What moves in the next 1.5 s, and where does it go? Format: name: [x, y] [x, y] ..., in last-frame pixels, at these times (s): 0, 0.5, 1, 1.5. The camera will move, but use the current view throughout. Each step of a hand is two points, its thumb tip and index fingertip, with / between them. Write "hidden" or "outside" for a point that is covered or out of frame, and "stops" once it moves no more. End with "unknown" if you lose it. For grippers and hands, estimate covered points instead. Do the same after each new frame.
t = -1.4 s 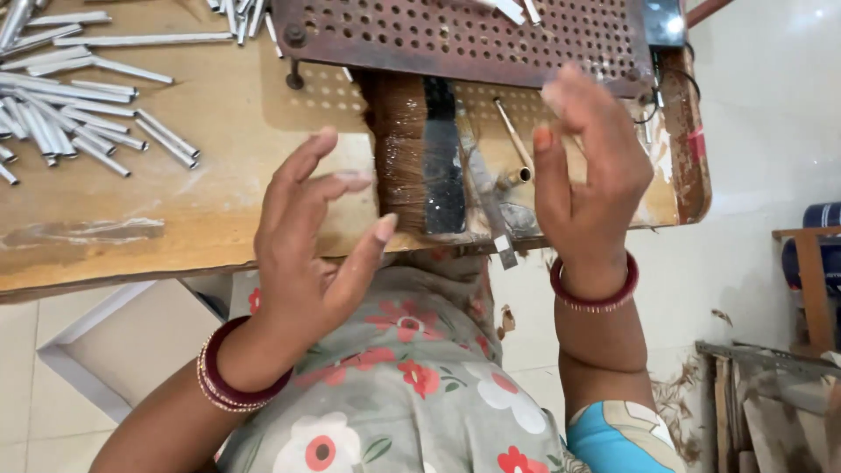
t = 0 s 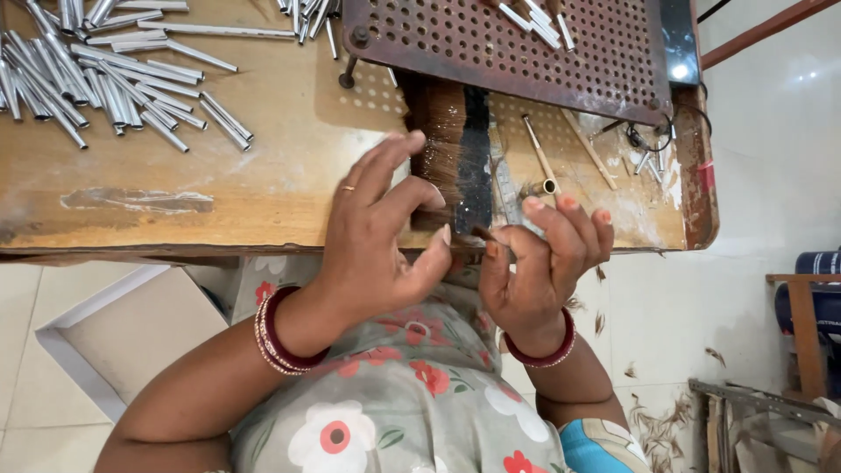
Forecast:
small tuft of brown bristles: [488, 236] [497, 254] [555, 206] hidden
left hand: [438, 231]/[434, 211] [500, 263]/[487, 267] [523, 215]/[563, 145] [515, 217]/[560, 149]
right hand: [494, 239]/[504, 227] [506, 268]/[508, 258] [563, 199]/[559, 200] [524, 237]/[564, 178]

